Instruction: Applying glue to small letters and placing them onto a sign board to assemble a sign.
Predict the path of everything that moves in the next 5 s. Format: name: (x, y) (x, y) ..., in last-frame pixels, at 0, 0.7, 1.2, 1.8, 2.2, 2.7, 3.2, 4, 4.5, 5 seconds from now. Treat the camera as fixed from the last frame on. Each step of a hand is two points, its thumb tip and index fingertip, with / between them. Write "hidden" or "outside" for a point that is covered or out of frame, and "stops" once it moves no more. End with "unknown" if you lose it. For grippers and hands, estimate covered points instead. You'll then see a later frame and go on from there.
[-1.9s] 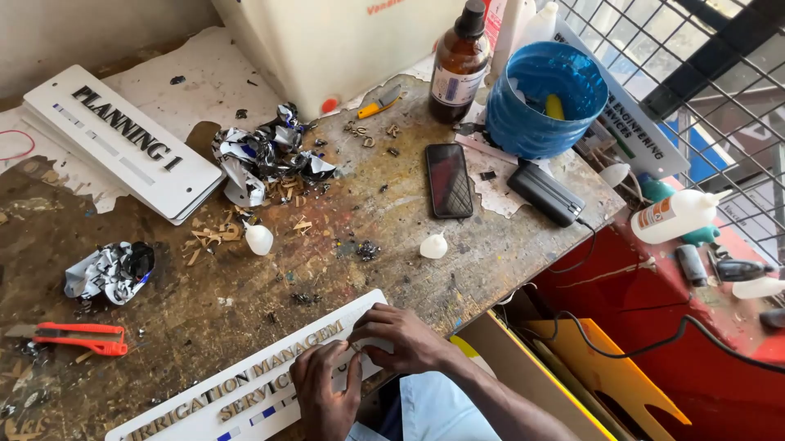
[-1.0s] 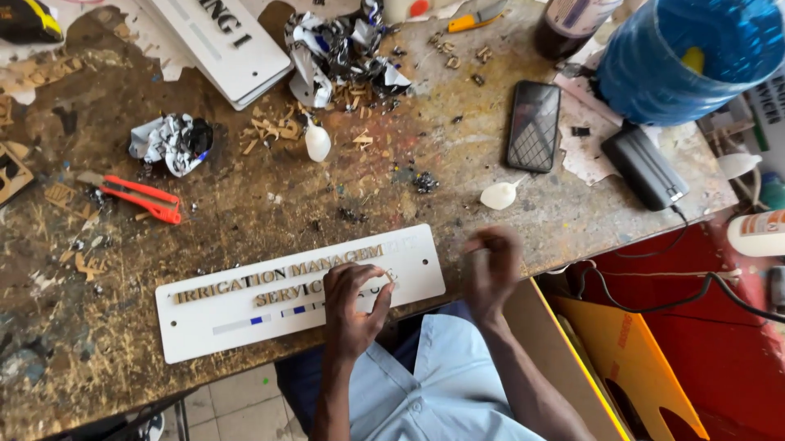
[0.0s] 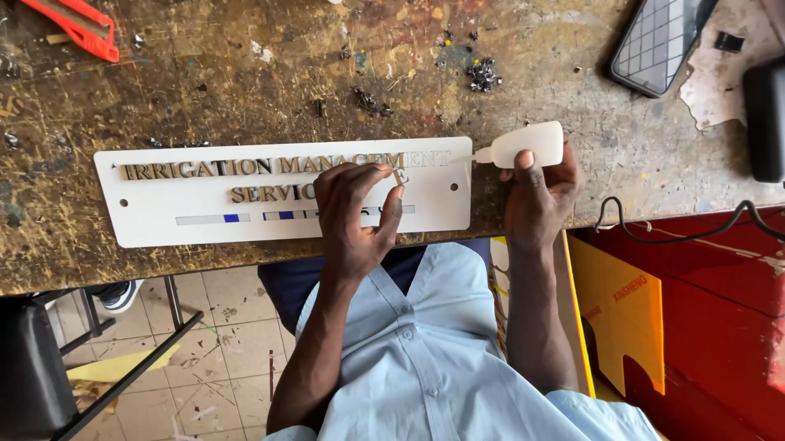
small white glue bottle with long nozzle: (525, 146) (496, 156) (495, 157) (494, 157) (492, 160) (496, 162) (498, 158) (502, 159) (501, 154) (524, 154)
right hand: (527, 156)/(530, 141) (483, 167)/(497, 151) (483, 169)/(500, 151) (483, 169)/(498, 153) (481, 169)/(497, 153) (483, 171)/(498, 154) (485, 168)/(502, 151) (491, 167)/(504, 154) (488, 165)/(504, 150) (522, 165)/(539, 142)

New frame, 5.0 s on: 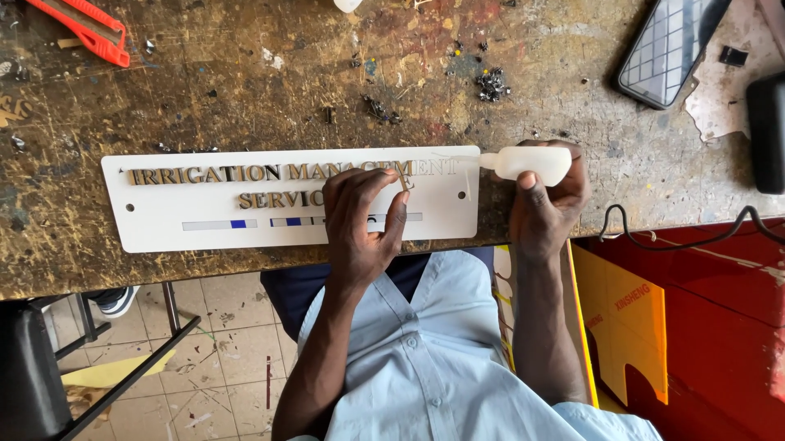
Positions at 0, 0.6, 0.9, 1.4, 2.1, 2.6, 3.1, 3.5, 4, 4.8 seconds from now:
small white glue bottle with long nozzle: (531, 164) (561, 119) stops
small gold letter E: (405, 181) (412, 172) (416, 170) (422, 169) stops
left hand: (404, 192)/(396, 172) (410, 184)/(412, 150) (414, 182)/(417, 147) (419, 177)/(425, 144) (415, 177)/(427, 144) stops
right hand: (529, 174)/(546, 152) (547, 129)/(580, 114) (582, 142)/(629, 130) (434, 174)/(431, 156) (431, 173)/(428, 161) (437, 173)/(429, 160) (433, 172)/(427, 161) stops

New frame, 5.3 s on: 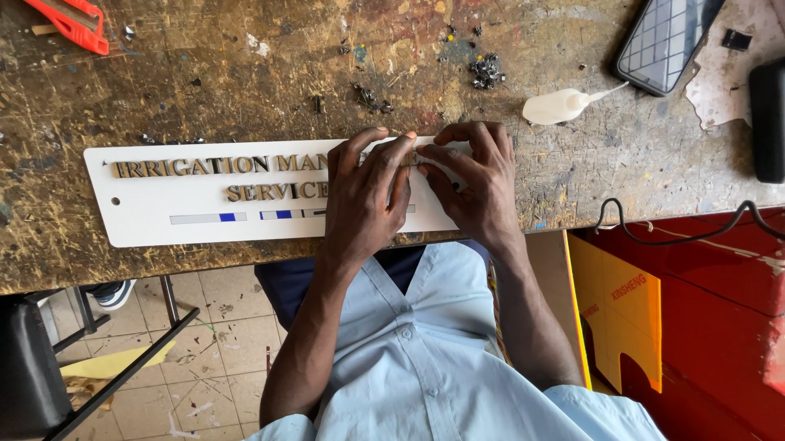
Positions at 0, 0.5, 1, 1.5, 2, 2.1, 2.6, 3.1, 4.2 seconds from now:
left hand: (403, 167)/(417, 133) (403, 167)/(416, 135) (400, 169)/(413, 133) (403, 168)/(417, 134) (403, 169)/(417, 136) (403, 169)/(417, 136) (404, 168)/(416, 136) (399, 170)/(415, 135) (367, 104)/(369, 69)
right hand: (421, 161)/(418, 149) (421, 161)/(417, 149) (421, 162)/(419, 149) (422, 162)/(419, 142) (422, 161)/(419, 147) (422, 162)/(419, 149) (424, 161)/(420, 146) (440, 155)/(423, 147) (442, 153)/(436, 146)

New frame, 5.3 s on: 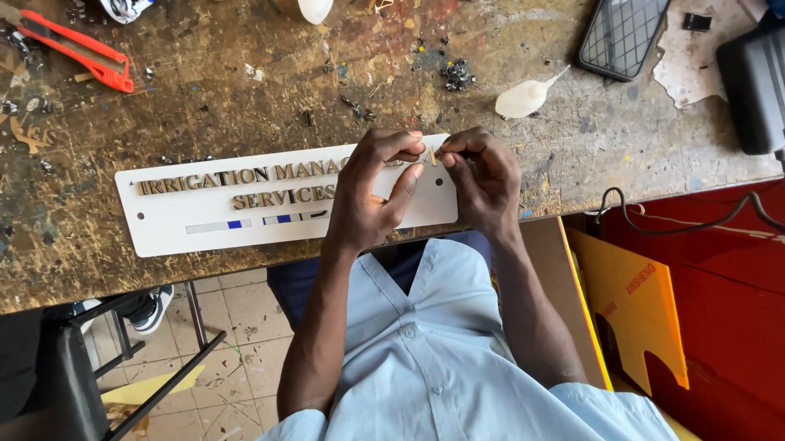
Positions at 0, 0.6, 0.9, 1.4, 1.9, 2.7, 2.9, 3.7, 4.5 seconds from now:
small white glue bottle with long nozzle: (522, 99) (522, 99) (522, 99) (522, 99) (522, 99) (510, 140) (501, 142) (490, 145) (493, 147)
small gold letter N: (433, 156) (426, 151) (429, 154) (419, 165) (382, 175) stops
left hand: (418, 167)/(421, 138) (415, 156)/(421, 132) (417, 154)/(419, 129) (409, 174)/(414, 149) (378, 188)/(375, 167) (379, 186)/(371, 162) stops
right hand: (448, 155)/(446, 151) (433, 162)/(438, 157) (431, 166)/(438, 144) (423, 173)/(431, 150) (533, 138)/(555, 140) (509, 148)/(519, 127) (501, 151)/(508, 130) (484, 153)/(496, 134) (486, 152)/(497, 134)

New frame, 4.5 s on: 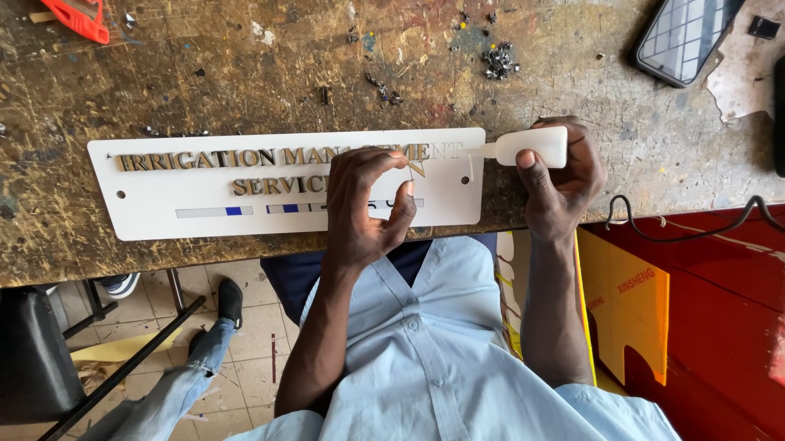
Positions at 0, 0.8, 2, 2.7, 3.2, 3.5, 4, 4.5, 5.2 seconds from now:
small white glue bottle with long nozzle: (531, 148) (535, 146) (521, 151) (551, 142) (542, 141) (549, 143) (546, 147) (551, 142) (579, 138)
right hand: (525, 155)/(536, 133) (529, 154)/(540, 135) (512, 160)/(528, 138) (553, 150)/(562, 129) (534, 148)/(546, 130) (545, 148)/(556, 133) (543, 153)/(553, 134) (548, 146)/(559, 131) (585, 149)/(596, 123)

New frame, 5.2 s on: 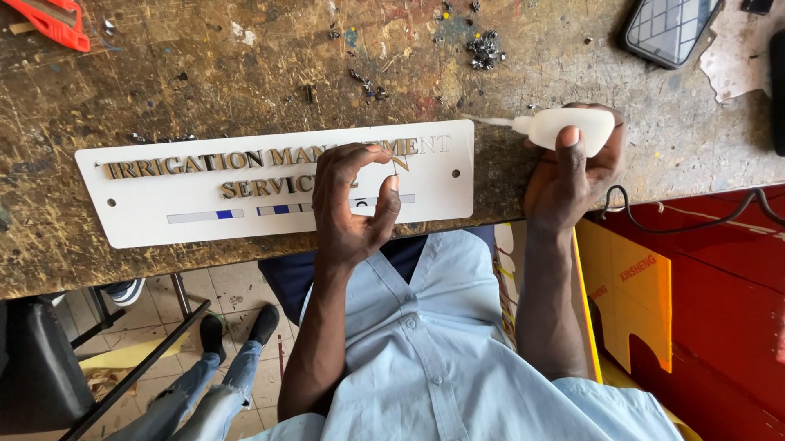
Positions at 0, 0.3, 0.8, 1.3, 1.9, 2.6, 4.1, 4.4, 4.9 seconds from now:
small white glue bottle with long nozzle: (568, 129) (570, 123) (588, 77) stops
small gold letter N: (400, 163) (403, 165) (410, 166) (419, 170) (432, 160) (432, 146) stops
left hand: (390, 178)/(380, 147) (392, 178)/(385, 152) (400, 182)/(394, 159) (408, 183)/(410, 158) (419, 179)/(423, 146) (422, 156)/(435, 122) stops
right hand: (574, 139)/(585, 112) (553, 136)/(603, 97) (571, 89)/(638, 47) (436, 183)/(435, 159) (438, 165)/(441, 148) (439, 151)/(439, 136) stops

